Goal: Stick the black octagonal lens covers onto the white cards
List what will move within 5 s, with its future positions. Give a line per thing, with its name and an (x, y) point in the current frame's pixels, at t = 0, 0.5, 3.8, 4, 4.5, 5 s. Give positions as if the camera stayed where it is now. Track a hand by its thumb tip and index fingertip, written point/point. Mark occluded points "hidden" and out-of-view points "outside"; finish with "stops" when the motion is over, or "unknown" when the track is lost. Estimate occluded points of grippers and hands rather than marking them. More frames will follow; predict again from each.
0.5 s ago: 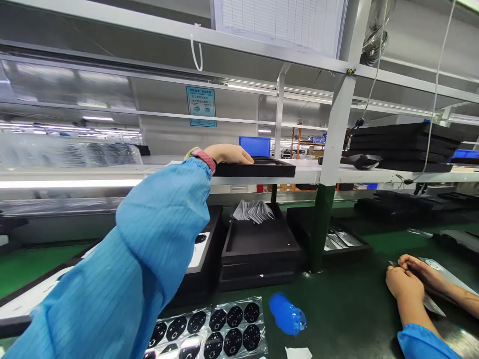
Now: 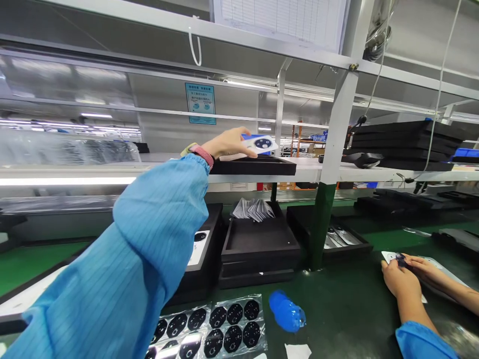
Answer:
white card with octagonal lens cover: (251, 148) (270, 217) (249, 336) (246, 337) (239, 348) (238, 347)
left hand: (256, 156)/(249, 136) (273, 258)/(258, 192) (229, 342)/(217, 293) (232, 336)/(221, 289) (224, 319)/(235, 309) (228, 312)/(233, 312)

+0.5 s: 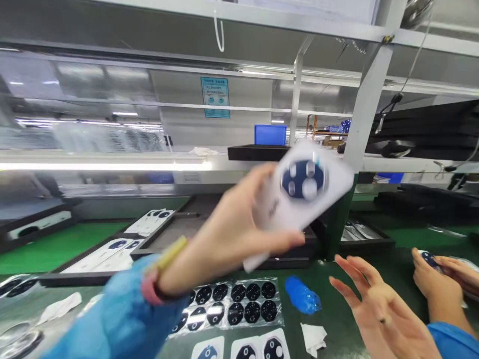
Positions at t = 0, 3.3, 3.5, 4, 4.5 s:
white card with octagonal lens cover: (292, 199) (269, 308) (267, 309) (261, 316) (261, 315)
left hand: (302, 232)/(285, 172) (253, 310)/(241, 268) (255, 304)/(244, 265) (250, 288)/(258, 282) (253, 283)/(256, 285)
right hand: (378, 309)/(366, 327) (257, 274)/(270, 259) (259, 272)/(268, 258) unknown

